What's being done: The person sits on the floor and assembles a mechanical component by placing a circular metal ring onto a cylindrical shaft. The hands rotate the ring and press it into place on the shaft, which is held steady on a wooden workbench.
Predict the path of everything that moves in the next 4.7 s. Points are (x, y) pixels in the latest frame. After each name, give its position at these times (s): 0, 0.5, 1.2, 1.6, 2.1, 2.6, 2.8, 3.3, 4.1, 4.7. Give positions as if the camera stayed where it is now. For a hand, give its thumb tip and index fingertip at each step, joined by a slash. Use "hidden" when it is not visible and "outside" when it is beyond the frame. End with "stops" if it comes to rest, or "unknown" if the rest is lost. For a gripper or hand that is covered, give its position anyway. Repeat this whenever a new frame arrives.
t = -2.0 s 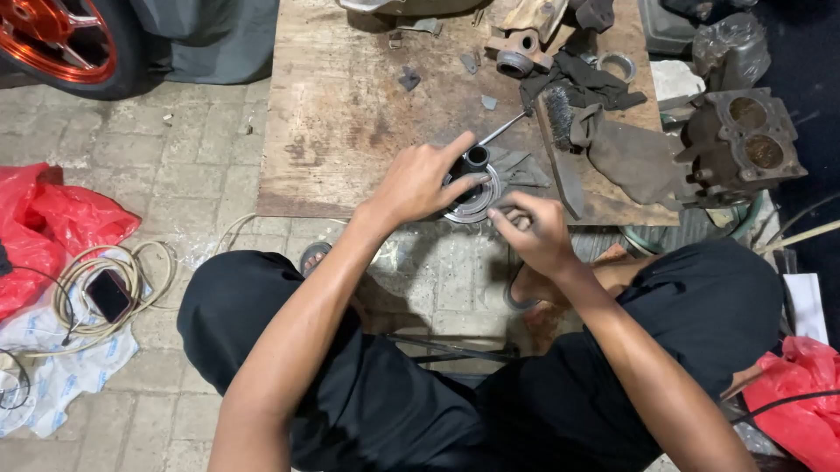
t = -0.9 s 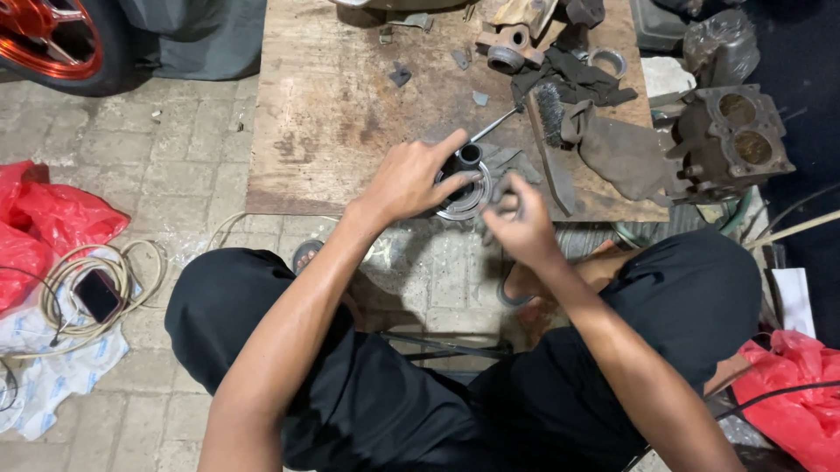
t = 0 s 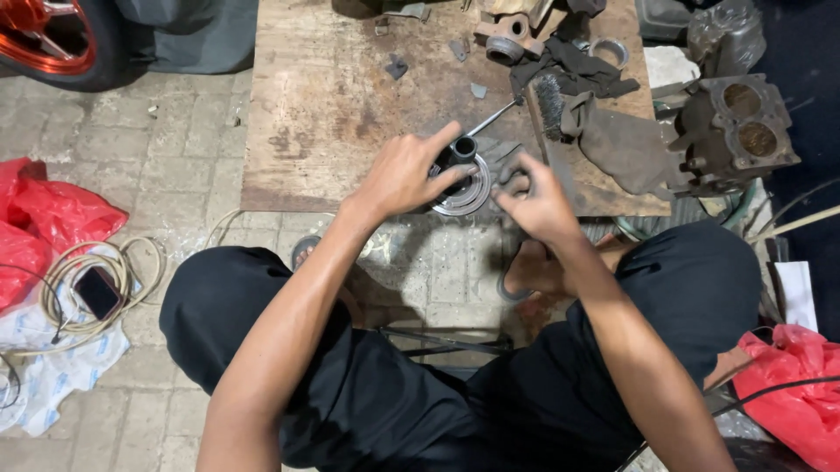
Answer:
small gray piece of sandpaper: (512, 180) (511, 183) (480, 197) (478, 199) (467, 200) (488, 199) (501, 196) (487, 198) (489, 194) (497, 188)
right hand: (493, 195)/(501, 179) (501, 197)/(498, 176) (471, 214)/(473, 197) (468, 217)/(471, 206) (457, 226)/(460, 207) (466, 201)/(467, 192) (487, 200)/(484, 198) (468, 213)/(474, 204) (475, 213)/(479, 201) (475, 203)/(482, 186)

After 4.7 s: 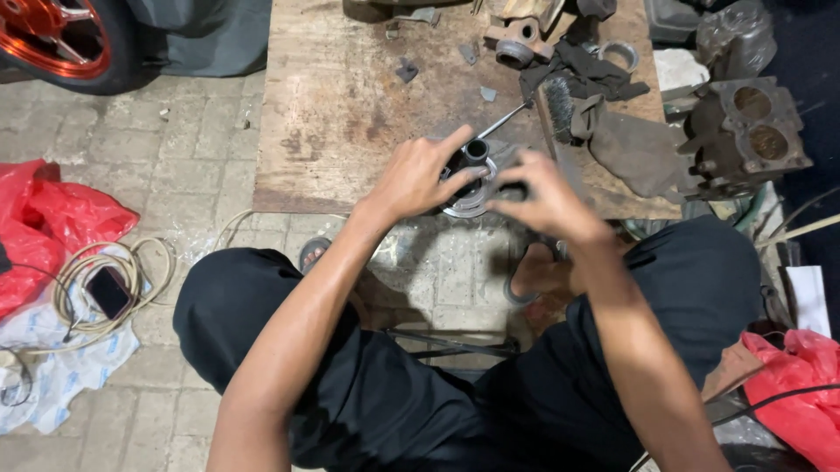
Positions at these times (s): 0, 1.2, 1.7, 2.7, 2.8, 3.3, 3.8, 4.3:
small gray piece of sandpaper: (507, 191) (479, 203) (483, 203) (491, 199) (478, 202) (484, 198) (502, 197) (498, 200)
right hand: (484, 206)/(491, 189) (459, 218)/(465, 203) (463, 217)/(467, 207) (472, 218)/(478, 207) (457, 217)/(467, 210) (463, 218)/(480, 212) (481, 216)/(502, 214) (482, 220)/(487, 207)

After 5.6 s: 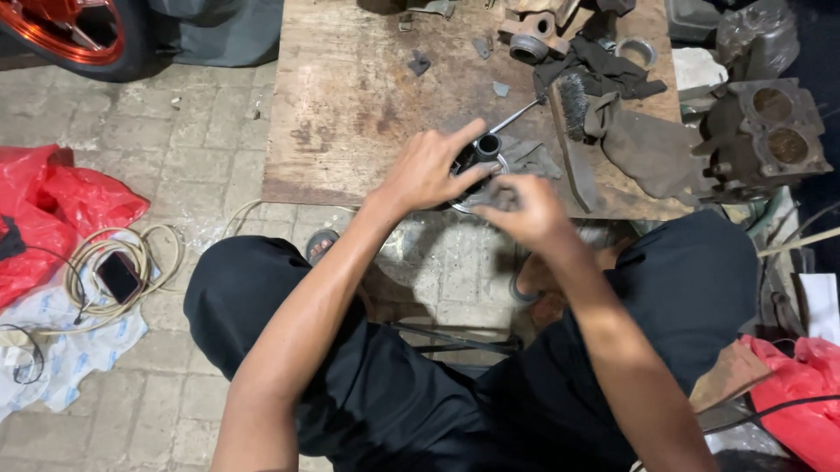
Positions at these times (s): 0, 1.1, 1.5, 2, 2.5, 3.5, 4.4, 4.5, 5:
right hand: (477, 216)/(486, 205) (494, 214)/(503, 209) (494, 210)/(502, 206) (490, 209)/(497, 206) (474, 214)/(482, 212) (491, 210)/(505, 205) (493, 213)/(515, 199) (477, 216)/(509, 200) (468, 213)/(500, 200)

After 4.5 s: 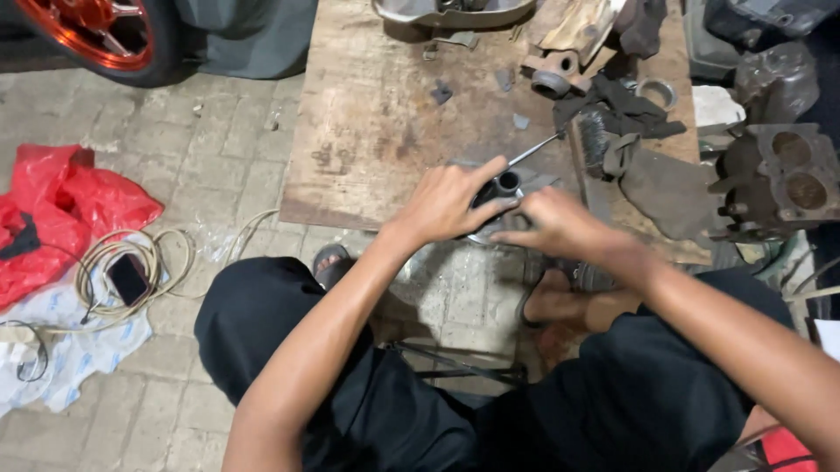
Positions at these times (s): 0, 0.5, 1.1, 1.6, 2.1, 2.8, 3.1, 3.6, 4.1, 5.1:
left hand: (506, 208)/(502, 175) (502, 203)/(504, 167) (501, 210)/(504, 175) (494, 211)/(495, 169) (491, 206)/(494, 164) (489, 205)/(487, 165) (481, 204)/(482, 166) (487, 206)/(485, 166) stops
right hand: (491, 245)/(524, 229) (482, 240)/(514, 227) (485, 242)/(506, 238) (501, 239)/(519, 226) (495, 238)/(518, 228) (502, 237)/(530, 231) (481, 245)/(505, 240) (501, 237)/(524, 227) (485, 248)/(502, 233) (510, 236)/(508, 229)

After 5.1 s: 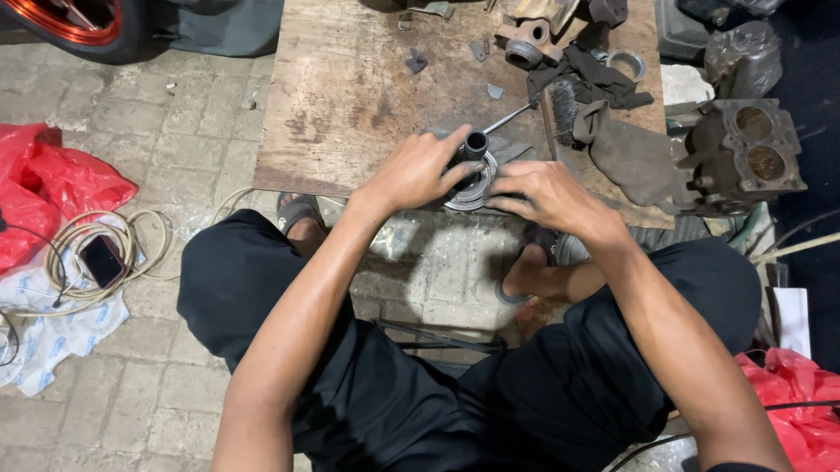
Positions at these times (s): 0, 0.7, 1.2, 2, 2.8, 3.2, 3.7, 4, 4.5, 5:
small gray piece of sandpaper: (509, 197) (519, 186) (516, 188) (511, 186) (496, 190) (494, 190) (502, 187) (496, 189) (500, 183) (512, 176)
right hand: (496, 204)/(493, 198) (508, 184)/(501, 176) (496, 199)/(490, 188) (492, 199)/(495, 190) (480, 209)/(486, 195) (478, 209)/(489, 194) (488, 206)/(498, 195) (483, 208)/(486, 193) (489, 203)/(492, 189) (500, 195)/(513, 184)

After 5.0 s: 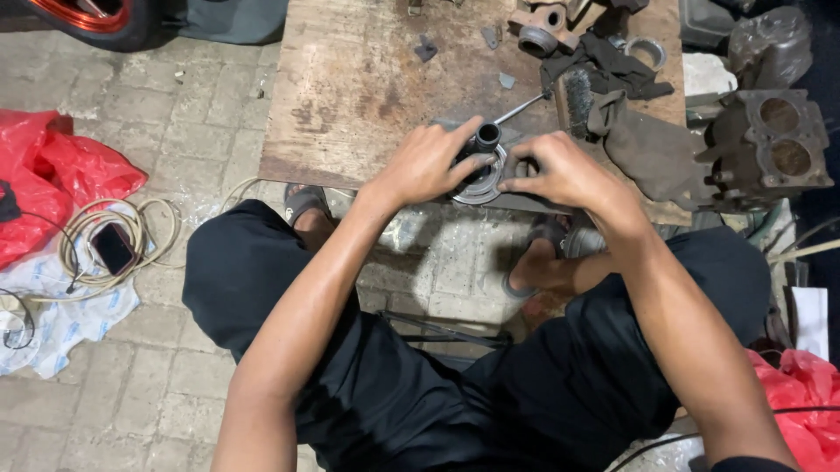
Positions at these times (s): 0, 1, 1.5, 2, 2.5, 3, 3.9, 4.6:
small gray piece of sandpaper: (521, 170) (501, 182) (506, 179) (517, 179) (521, 176) (510, 179) stops
right hand: (508, 190)/(521, 179) (485, 199)/(491, 189) (492, 204)/(502, 189) (502, 202)/(512, 192) (502, 195)/(511, 192) (494, 204)/(509, 191) (487, 205)/(506, 194) (492, 202)/(508, 187)

